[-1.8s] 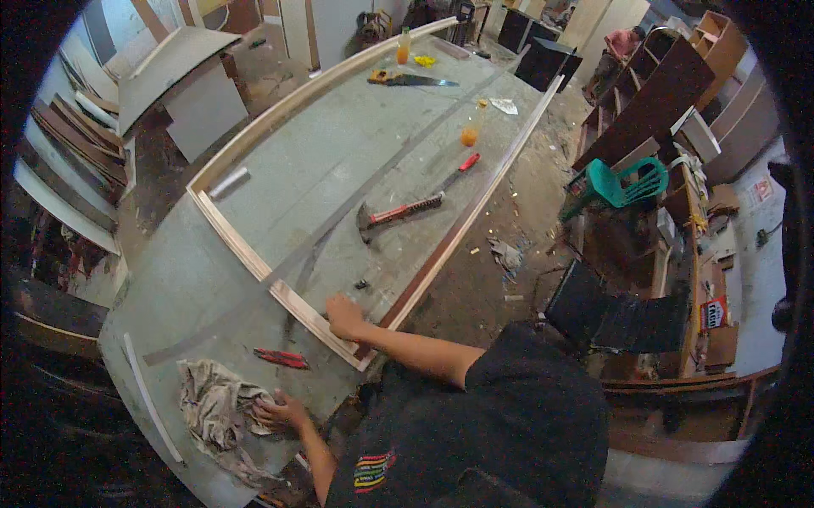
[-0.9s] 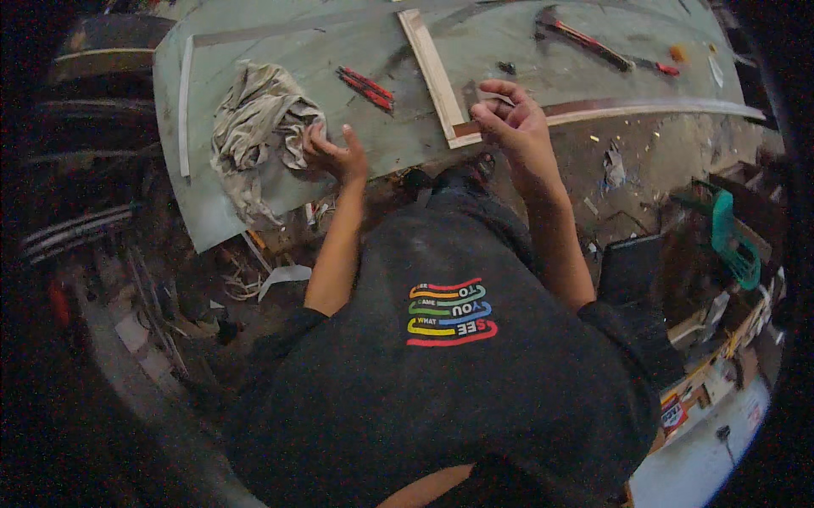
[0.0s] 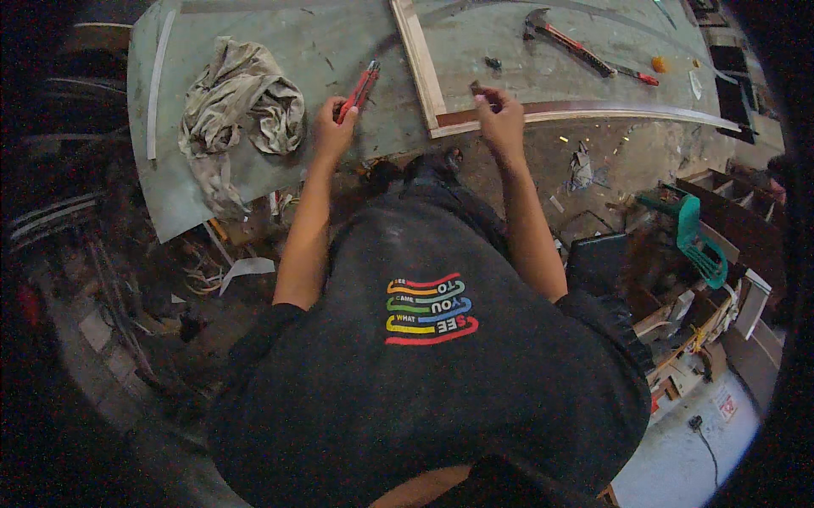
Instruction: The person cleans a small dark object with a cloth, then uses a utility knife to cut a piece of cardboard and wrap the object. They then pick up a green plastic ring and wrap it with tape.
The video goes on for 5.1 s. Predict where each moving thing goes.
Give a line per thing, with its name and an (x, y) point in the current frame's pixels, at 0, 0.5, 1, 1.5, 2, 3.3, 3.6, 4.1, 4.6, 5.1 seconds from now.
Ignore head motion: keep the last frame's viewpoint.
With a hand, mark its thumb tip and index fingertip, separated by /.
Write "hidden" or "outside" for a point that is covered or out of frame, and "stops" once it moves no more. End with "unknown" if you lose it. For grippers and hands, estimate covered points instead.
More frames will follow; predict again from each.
short metal knife blade: (476, 88) hidden hidden hidden hidden hidden hidden (358, 280) (362, 274) (347, 280)
black knife slider with round locking knob: (492, 62) (492, 65) (493, 97) (436, 170) (368, 170) (329, 193) (346, 195) (329, 273) (297, 273) (311, 270)
left hand: (354, 110)/(345, 102) (353, 107)/(337, 97) (353, 107)/(340, 99) (425, 172)/(439, 149) (364, 203)/(378, 142) (302, 196)/(325, 157) (322, 206)/(343, 171) (312, 312)/(326, 249) (274, 308)/(284, 234) (275, 305)/(295, 226)
right hand: (476, 97)/(477, 92) (494, 72)/(493, 67) (486, 100)/(487, 92) (434, 182)/(439, 175) (369, 181)/(370, 173) (345, 224)/(346, 200) (363, 209)/(362, 194) (372, 290)/(370, 272) (360, 286)/(361, 267) (350, 296)/(355, 274)

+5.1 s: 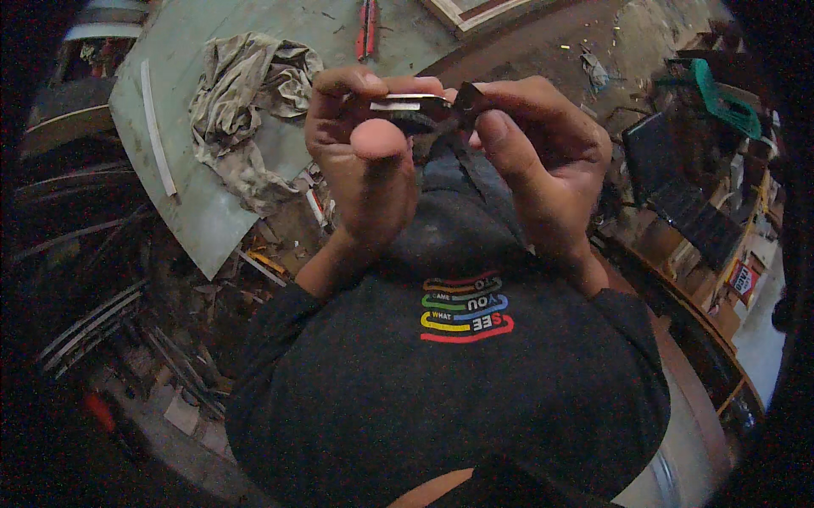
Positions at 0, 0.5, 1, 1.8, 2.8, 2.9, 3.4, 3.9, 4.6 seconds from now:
short metal knife blade: (468, 102) (478, 106) (506, 122) (492, 109) (541, 124) (549, 133) (541, 141) (507, 132) (471, 118)
black knife slider with round locking knob: (411, 112) (440, 109) (472, 133) (448, 126) (472, 151) (477, 155) (482, 151) (450, 133) (429, 114)
left hand: (376, 153)/(367, 80) (404, 131)/(418, 81) (436, 121)/(445, 100) (419, 148)/(407, 75) (445, 153)/(437, 86) (443, 157)/(443, 93) (490, 187)/(459, 95) (483, 153)/(446, 91) (439, 125)/(412, 87)
right hand: (480, 124)/(475, 92) (491, 129)/(511, 100) (521, 137)/(549, 108) (500, 134)/(521, 91) (542, 159)/(547, 154) (548, 166)/(549, 163) (551, 152)/(531, 163) (497, 153)/(495, 150) (464, 133)/(479, 107)

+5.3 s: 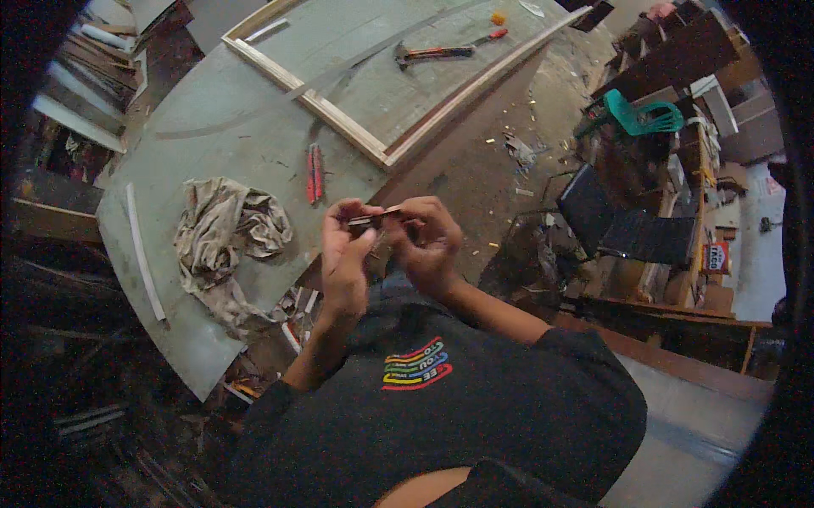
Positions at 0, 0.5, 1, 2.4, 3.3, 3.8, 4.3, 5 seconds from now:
red utility knife handle: (314, 173) (314, 173) (314, 173) (360, 105) (443, 19) (447, 32) (430, 37) (419, 43)
short metal knife blade: (392, 212) (386, 205) (381, 198) hidden (463, 66) hidden hidden hidden
black knife slider with round locking knob: (366, 221) (360, 221) (366, 216) (445, 83) hidden hidden hidden hidden
left hand: (374, 234)/(355, 200) (373, 229)/(343, 196) (363, 240)/(336, 212) (375, 117)/(366, 123) (454, 35)/(436, 34) (463, 60)/(445, 53) (450, 63)/(435, 59) (440, 66)/(423, 64)
right hand: (388, 221)/(395, 210) (384, 212)/(390, 198) (384, 208)/(390, 198) (442, 75)/(441, 70) (474, 74)/(468, 69) (471, 85)/(470, 81) (458, 91)/(458, 88) (458, 89)/(455, 87)

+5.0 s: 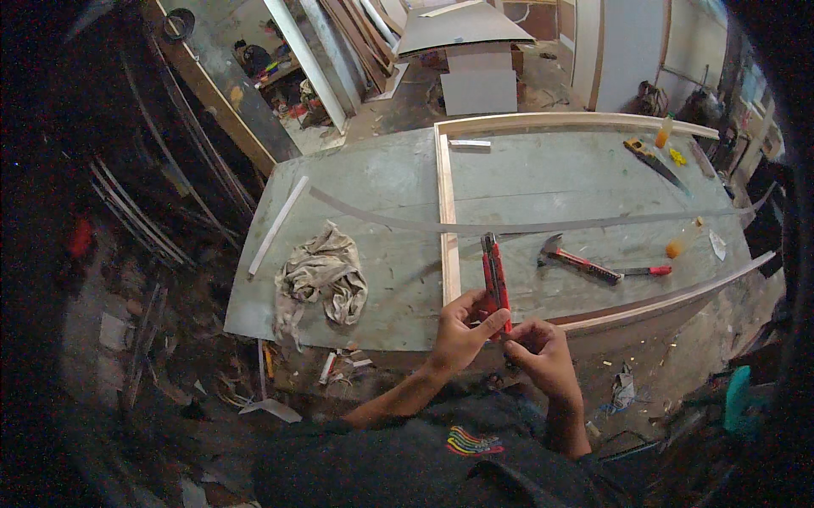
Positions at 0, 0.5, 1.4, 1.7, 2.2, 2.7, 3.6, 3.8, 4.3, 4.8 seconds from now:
red utility knife handle: (496, 282) (501, 291) (490, 296) (482, 300) (466, 333) (467, 294) (483, 288) (482, 291) (475, 308) (472, 313)
short metal knife blade: hidden hidden hidden hidden hidden (516, 326) (531, 329) (531, 332) (523, 347) (521, 352)
black knife slider with round locking knob: hidden hidden hidden hidden hidden (525, 337) (540, 343) (542, 347) (534, 360) (534, 364)
left hand: (506, 313)/(501, 299) (506, 327)/(500, 310) (507, 327)/(498, 314) (502, 329)/(492, 313) (494, 348)/(484, 339) (502, 320)/(487, 298) (515, 319)/(497, 284) (516, 323)/(498, 289) (508, 335)/(490, 304) (506, 340)/(492, 307)
right hand: (507, 345)/(511, 340) (501, 350)/(503, 348) (510, 344)/(518, 342) (507, 342)/(514, 342) (500, 356)/(502, 352) (524, 347)/(524, 323) (536, 356)/(566, 292) (537, 360)/(567, 295) (533, 371)/(558, 318) (539, 377)/(561, 326)

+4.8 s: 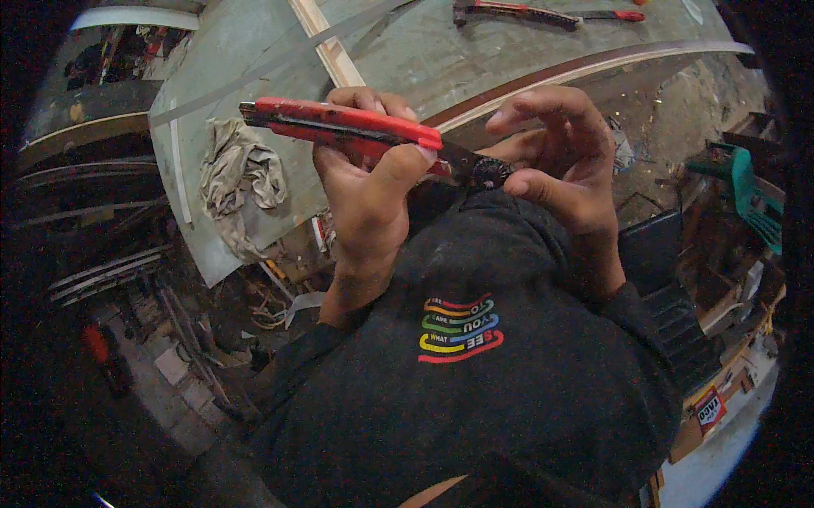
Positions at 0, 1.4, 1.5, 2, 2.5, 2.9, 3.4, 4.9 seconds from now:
red utility knife handle: (343, 130) (361, 114) (374, 91) (427, 103) (460, 145) (472, 148) (474, 134) (464, 150)
short metal knife blade: (458, 159) hidden hidden hidden hidden (479, 93) (480, 93) (482, 105)
black knife slider with round locking knob: (490, 173) (445, 173) (438, 150) (438, 140) (459, 103) (469, 107) (481, 112) hidden
left hand: (424, 145)/(374, 103) (406, 163)/(446, 117) (387, 130)/(444, 110) (386, 121)/(449, 123) (434, 151)/(469, 161) (466, 164)/(470, 181) (472, 160)/(472, 164) (471, 168)/(453, 177)
right hand: (509, 193)/(515, 91) (466, 193)/(466, 118) (457, 181)/(461, 116) (439, 157)/(443, 122) (455, 115)/(463, 100) (468, 120)/(491, 112) (483, 119)/(487, 106) (479, 120)/(488, 133)

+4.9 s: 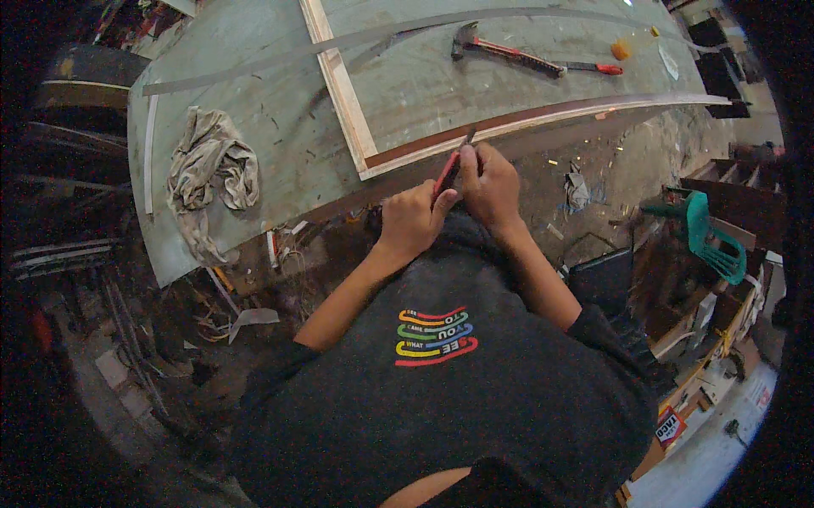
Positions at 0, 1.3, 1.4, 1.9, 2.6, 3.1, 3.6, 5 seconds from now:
crumpled beige cloth rag: (211, 171) (211, 171) (211, 171) (211, 171) (223, 178) (231, 181) (252, 176) (269, 173)
red utility knife handle: (448, 174) (446, 167) (449, 166) (427, 168) (343, 190) (351, 224) (354, 166) (355, 210)
short metal knife blade: (471, 135) (460, 131) (457, 130) (442, 127) hidden hidden (348, 101) hidden
black knife slider with round locking knob: hidden hidden hidden (442, 143) (384, 175) (345, 199) (353, 125) (348, 203)
left hand: (454, 191)/(432, 199) (458, 185)/(435, 185) (457, 184)/(437, 183) (419, 181)/(407, 177) (298, 193)/(292, 187) (262, 185)/(267, 176) (202, 161)/(192, 143) (253, 142)/(244, 130)
right hand: (466, 148)/(471, 161) (458, 139)/(460, 154) (459, 136)/(453, 156) (428, 145)/(431, 149) (321, 191)/(327, 189) (322, 208)/(334, 212) (318, 129)/(332, 133) (334, 213)/(341, 208)

